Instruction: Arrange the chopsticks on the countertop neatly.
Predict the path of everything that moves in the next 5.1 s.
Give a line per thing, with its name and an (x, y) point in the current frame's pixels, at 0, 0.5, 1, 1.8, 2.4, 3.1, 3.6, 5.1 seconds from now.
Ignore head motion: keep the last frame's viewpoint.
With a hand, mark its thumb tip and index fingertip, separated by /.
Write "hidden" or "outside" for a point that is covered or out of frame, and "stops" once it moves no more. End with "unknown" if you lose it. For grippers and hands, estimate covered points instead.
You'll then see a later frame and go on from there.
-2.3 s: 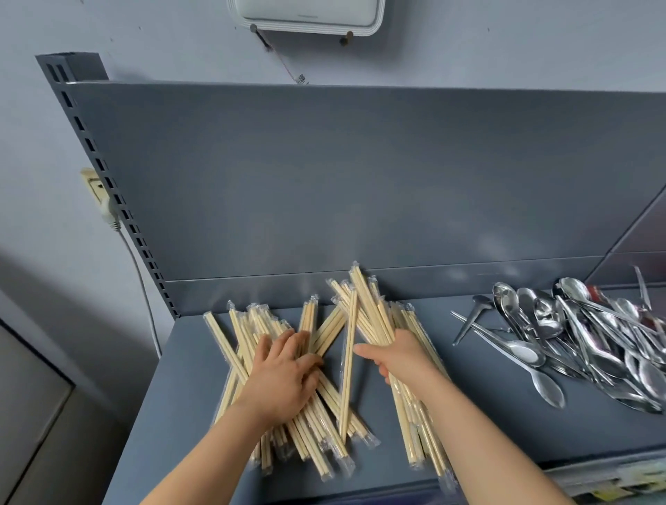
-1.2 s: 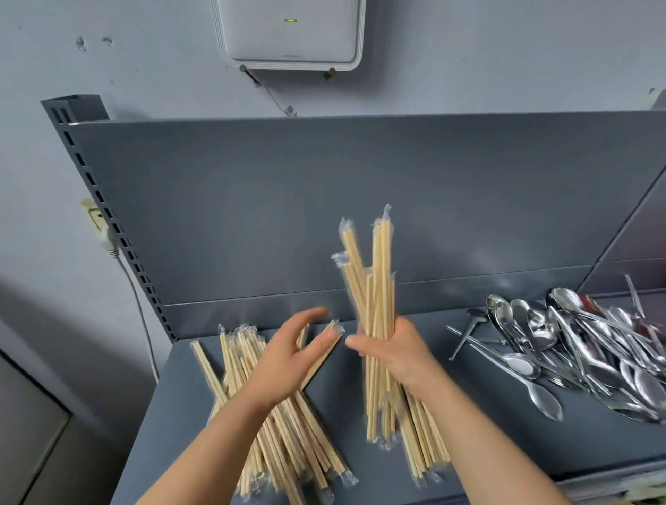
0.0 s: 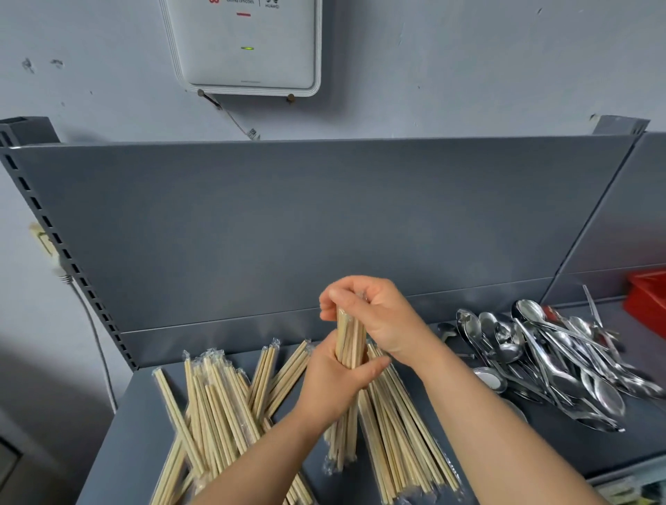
first bundle of wrapped chopsticks: (347, 385) (324, 399) (346, 419) (356, 423) hidden hidden hidden hidden
second bundle of wrapped chopsticks: hidden hidden hidden (268, 413) (268, 413) (286, 425) (293, 406) (303, 384)
third bundle of wrapped chopsticks: (215, 427) (215, 427) (215, 427) (215, 427) (222, 444) (191, 457) (201, 454) (197, 442)
pile of wrapped chopsticks: (401, 427) (401, 427) (393, 414) (382, 413) (368, 422) stops
left hand: (387, 358)/(369, 352) (339, 378)/(335, 382) (341, 396)/(339, 389) (344, 385)/(331, 380) (245, 394)/(195, 375) (207, 432)/(195, 398) (229, 429)/(186, 393) (333, 399)/(326, 383)
right hand: (335, 294)/(327, 303) (378, 330)/(384, 324) (391, 398)/(406, 389) (381, 396)/(394, 380) (294, 392)/(318, 389) (245, 404)/(290, 369) (289, 402)/(302, 378) (281, 336)/(282, 327)

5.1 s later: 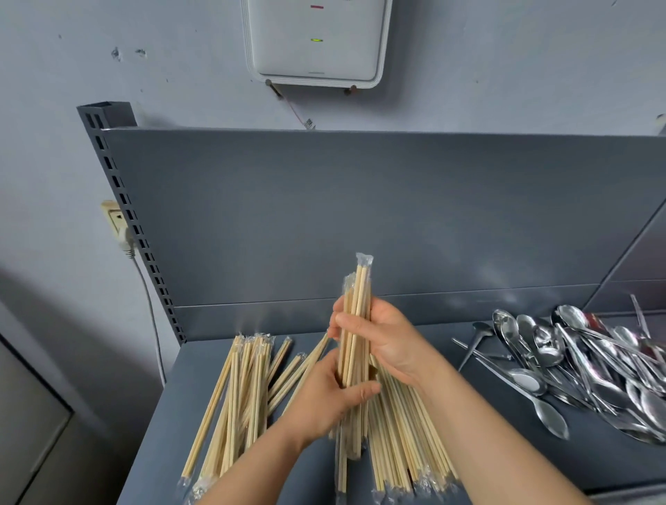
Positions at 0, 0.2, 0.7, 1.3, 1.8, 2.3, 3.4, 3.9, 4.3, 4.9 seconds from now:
second bundle of wrapped chopsticks: (354, 364) (354, 379) (333, 405) (360, 413) (359, 413) hidden hidden hidden hidden hidden
third bundle of wrapped chopsticks: (237, 411) (237, 411) (237, 411) (237, 411) (237, 411) (244, 419) (272, 409) (307, 334) (313, 353) (324, 353)
pile of wrapped chopsticks: (406, 422) (406, 422) (406, 422) (395, 413) (393, 411) stops
left hand: (377, 383)/(369, 368) (377, 377)/(372, 376) (341, 393)/(338, 387) (357, 382)/(342, 361) (358, 382)/(357, 370) (267, 392)/(227, 386) (285, 406)/(271, 394) (335, 344)/(321, 321) (331, 360)/(327, 330) (354, 348)/(338, 320)
right hand: (333, 319)/(332, 310) (346, 293)/(341, 277) (402, 364)/(417, 357) (405, 390)/(422, 378) (397, 381)/(419, 365) (303, 387)/(295, 371) (346, 382)/(333, 380) (326, 251)/(306, 250) (323, 263)/(318, 239) (305, 291)/(300, 277)

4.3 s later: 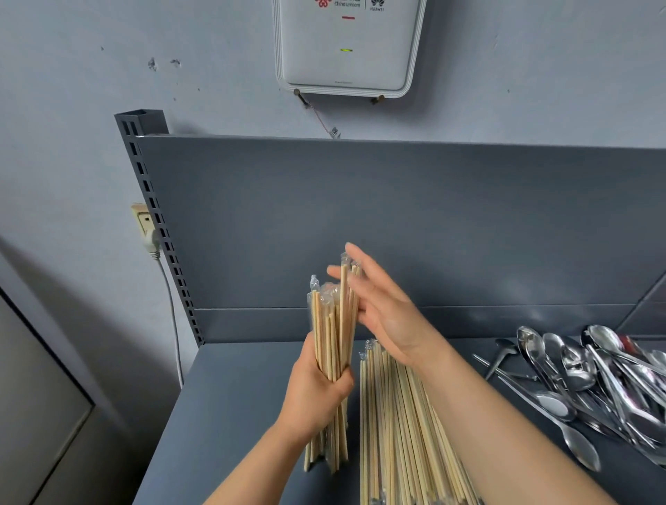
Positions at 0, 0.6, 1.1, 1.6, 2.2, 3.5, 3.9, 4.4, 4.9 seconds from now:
third bundle of wrapped chopsticks: (331, 364) (343, 366) (346, 375) (339, 421) (351, 435) hidden hidden hidden hidden
pile of wrapped chopsticks: (406, 422) (406, 422) (406, 422) (406, 422) (390, 427) (345, 392) (343, 404) (340, 412) (340, 427)
left hand: (349, 372)/(346, 341) (373, 361)/(357, 331) (362, 394)/(361, 375) (343, 427)/(337, 409) (334, 406)/(333, 428) (319, 366)/(316, 350) (328, 382)/(309, 365) (327, 396)/(311, 379) (327, 426)/(309, 403)
right hand: (345, 274)/(340, 248) (325, 301)/(321, 287) (339, 301)/(330, 279) (426, 390)/(447, 386) (408, 412)/(443, 385) (358, 433)/(327, 346) (342, 389)/(353, 346) (343, 394)/(354, 353) (352, 416)/(359, 372)

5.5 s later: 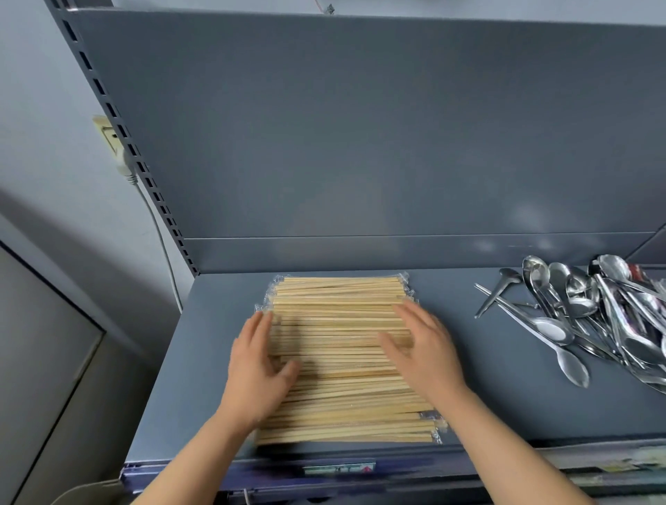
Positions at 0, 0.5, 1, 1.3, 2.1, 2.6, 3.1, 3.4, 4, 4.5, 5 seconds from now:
left hand: (303, 355)/(274, 307) (267, 371)/(256, 336) (274, 333)/(257, 306) (274, 314)/(254, 293) (309, 281)/(308, 275) (312, 290)/(308, 274) (325, 317)/(311, 286) (334, 369)/(318, 327) (333, 409)/(317, 348) (302, 343)/(280, 306) (348, 316)/(331, 291)
right hand: (379, 331)/(392, 300) (425, 357)/(430, 332) (420, 326)/(426, 306) (419, 303)/(428, 288) (368, 284)/(366, 266) (372, 294)/(382, 265) (355, 316)/(371, 275) (355, 359)/(377, 329) (353, 382)/(379, 336) (400, 341)/(420, 312) (463, 314)/(462, 290)

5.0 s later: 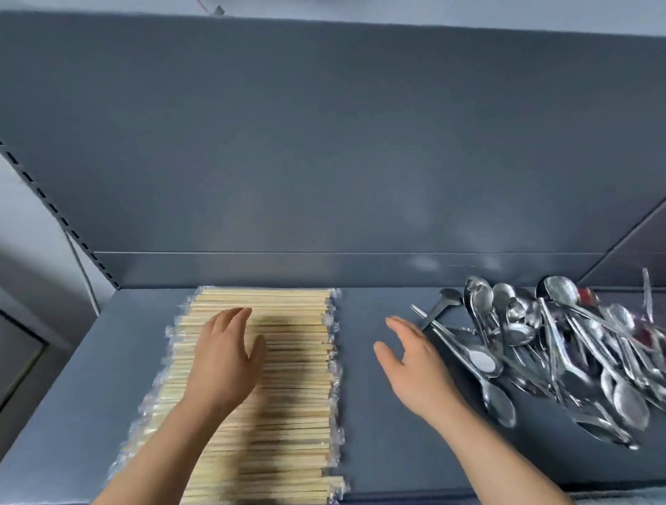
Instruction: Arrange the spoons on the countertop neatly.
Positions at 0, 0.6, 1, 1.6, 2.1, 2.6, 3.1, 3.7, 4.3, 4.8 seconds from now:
stack of steel spoons: hidden (445, 311) (450, 321) (459, 324) (462, 328) (457, 388) (506, 389) (451, 391) (437, 363) (415, 359)
steel spoon: hidden hidden hidden hidden (551, 367) (524, 370) (508, 331) hidden hidden hidden
steel spoon: hidden hidden hidden hidden hidden hidden (569, 387) (542, 380) (469, 353) hidden
steel spoon: hidden hidden hidden hidden hidden hidden hidden hidden (494, 345) (484, 320)
left hand: (258, 340)/(245, 312) (423, 322)/(422, 311) (452, 326)/(453, 340) (459, 330)/(470, 318) (461, 299)/(464, 302) (454, 346)/(466, 356) (516, 346)/(503, 356) (443, 354)/(455, 354) (431, 321)/(440, 333) (422, 318)/(429, 330)
right hand: (378, 341)/(386, 314) (539, 324)/(538, 326) (500, 334)/(535, 355) (550, 340)/(548, 355) (541, 351)/(542, 367) (522, 359)/(542, 368) (551, 322)/(546, 322) (513, 357)/(541, 366) (480, 335)/(505, 352) (527, 292)/(513, 289)

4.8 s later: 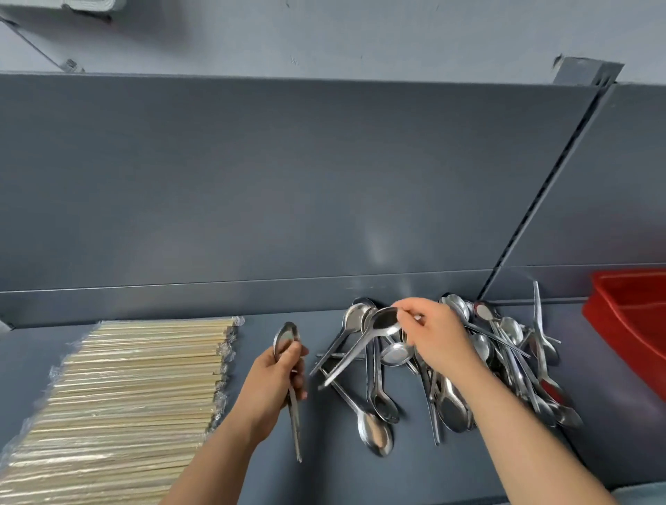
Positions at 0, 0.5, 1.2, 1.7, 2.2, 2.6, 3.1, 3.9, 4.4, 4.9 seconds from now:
stack of steel spoons: (291, 385) (311, 391) (305, 377) (300, 367) (322, 365) (319, 356) (304, 396) (310, 424) (296, 433) (287, 409)
large steel spoon: (357, 408) (357, 408) (357, 408) (357, 408) (357, 408) (357, 408) (357, 408) (357, 408) (357, 408) (348, 434)
steel spoon: (362, 342) (306, 386) hidden hidden hidden hidden hidden hidden hidden hidden
steel spoon: (341, 335) (341, 335) (359, 340) (360, 341) (335, 354) hidden hidden hidden hidden hidden
steel spoon: hidden hidden hidden hidden hidden (335, 361) (335, 361) (342, 347) (340, 363) hidden
left hand: (301, 343)/(310, 355) (316, 348)/(324, 362) (318, 347)/(325, 354) (308, 338)/(311, 338) (311, 321)/(324, 330) (298, 325)/(318, 332) (284, 340)/(295, 346) (328, 358)/(320, 377) (304, 376)/(313, 373) (283, 370)/(286, 349)
right hand: (401, 312)/(388, 309) (365, 343)/(380, 360) (367, 344)/(370, 340) (372, 346)/(373, 352) (348, 357)/(335, 342) (334, 371)/(319, 356) (367, 354)/(395, 373) (356, 349)/(361, 354) (372, 333)/(372, 330) (339, 424)/(356, 425)

